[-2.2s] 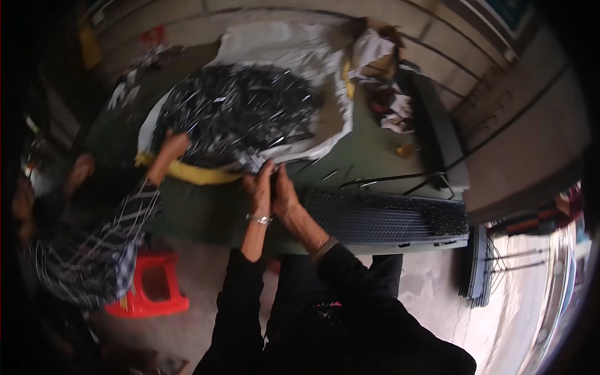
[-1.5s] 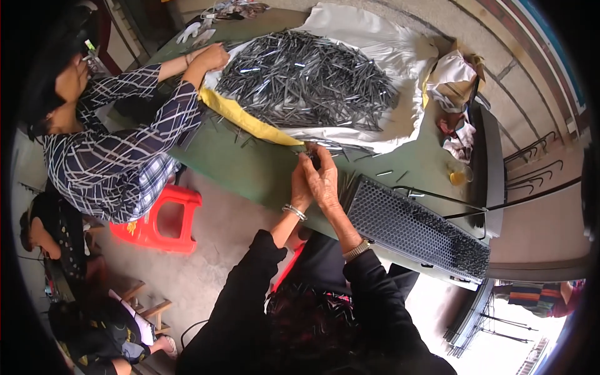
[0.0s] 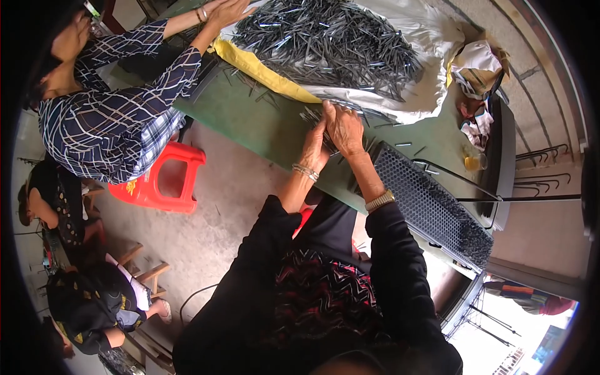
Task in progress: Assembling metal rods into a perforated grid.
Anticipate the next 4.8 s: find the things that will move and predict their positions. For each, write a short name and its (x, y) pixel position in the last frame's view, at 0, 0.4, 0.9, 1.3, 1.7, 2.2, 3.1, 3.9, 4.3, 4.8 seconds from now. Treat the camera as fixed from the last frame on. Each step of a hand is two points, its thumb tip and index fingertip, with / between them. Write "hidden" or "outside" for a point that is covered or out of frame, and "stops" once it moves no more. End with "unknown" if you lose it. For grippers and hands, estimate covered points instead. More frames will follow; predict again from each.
bundle of thin metal rods: (321, 129) (314, 127) (313, 128) (372, 146) (402, 200) (402, 225) (411, 231) (418, 245) stops
left hand: (324, 113)/(334, 113) (327, 126)/(320, 118) (324, 128)/(316, 122) (379, 139)/(382, 140) (414, 207)/(416, 203) (413, 232)/(413, 228) (424, 237)/(422, 238) (429, 251)/(425, 254) stops
right hand: (327, 105)/(333, 107) (333, 108)/(323, 106) (341, 112)/(332, 106) (400, 146)/(395, 131) (423, 201)/(416, 199) (427, 228)/(421, 229) (455, 244)/(453, 242) (472, 229)/(472, 229) (471, 226)/(472, 227) (465, 230)/(468, 228)

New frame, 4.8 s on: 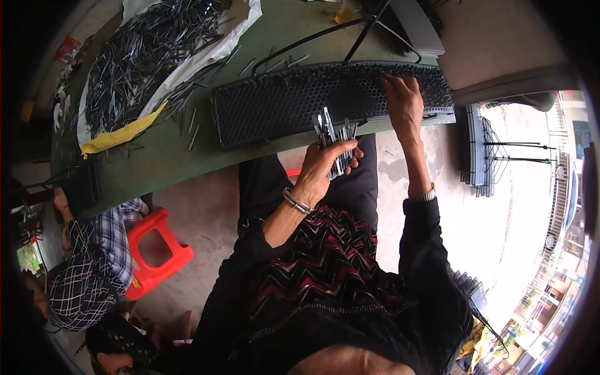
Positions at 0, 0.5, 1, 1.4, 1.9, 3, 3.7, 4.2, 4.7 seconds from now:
right hand: (384, 84)/(388, 78) (365, 133)/(362, 134) (382, 113)/(377, 112) (395, 77)/(394, 73) (387, 78)/(388, 75) (381, 77)/(381, 71) (362, 131)/(361, 135) (367, 130)/(366, 131) (400, 105)/(398, 107)

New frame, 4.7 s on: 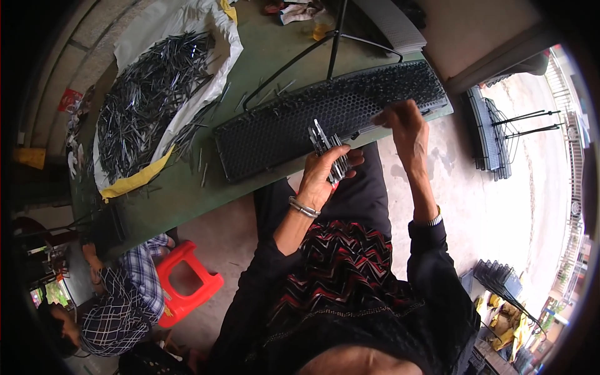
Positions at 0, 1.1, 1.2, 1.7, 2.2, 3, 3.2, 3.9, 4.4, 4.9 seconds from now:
bundle of thin metal rods: (330, 154) (338, 164) (338, 164) (340, 166) (337, 165) (336, 160) (339, 161) (340, 156) (337, 157) (340, 161)
left hand: (347, 148)/(350, 147) (351, 157)/(353, 159) (351, 157)/(353, 160) (352, 160)/(354, 162) (352, 160)/(355, 161) (350, 156)/(354, 158) (354, 157)/(358, 157) (355, 150)/(356, 150) (354, 153)/(357, 154) (354, 155)/(356, 156)
right hand: (388, 110)/(387, 112) (386, 89)/(390, 89) (386, 90)/(389, 89) (381, 90)/(383, 89) (378, 87)/(380, 85) (369, 115)/(373, 112) (362, 148)/(360, 150) (396, 97)/(396, 95) (371, 126)/(377, 122) (404, 105)/(406, 104)

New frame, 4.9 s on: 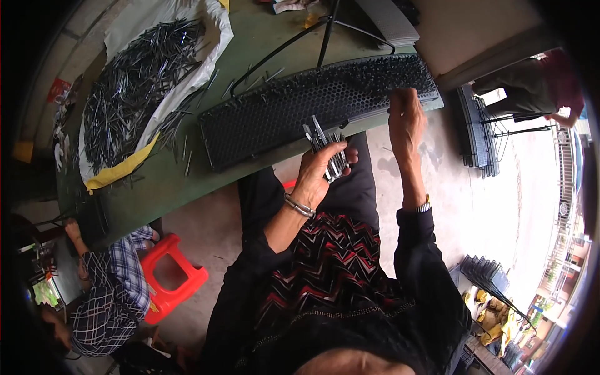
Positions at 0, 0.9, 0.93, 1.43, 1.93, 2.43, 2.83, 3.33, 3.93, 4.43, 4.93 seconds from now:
left hand: (343, 143)/(345, 144) (347, 147)/(351, 148) (348, 148)/(352, 148) (349, 143)/(350, 145) (349, 145)/(349, 146) (339, 140)/(341, 140) (334, 136)/(340, 134) stops
right hand: (396, 95)/(397, 95) (357, 136)/(358, 136) (356, 140)/(357, 141) (396, 95)/(397, 94) (370, 112)/(374, 107) (349, 130)/(351, 132) (370, 79)/(371, 79) (366, 72)/(367, 72) (361, 68)/(363, 68) (355, 74)/(356, 71) (359, 79)/(362, 75)

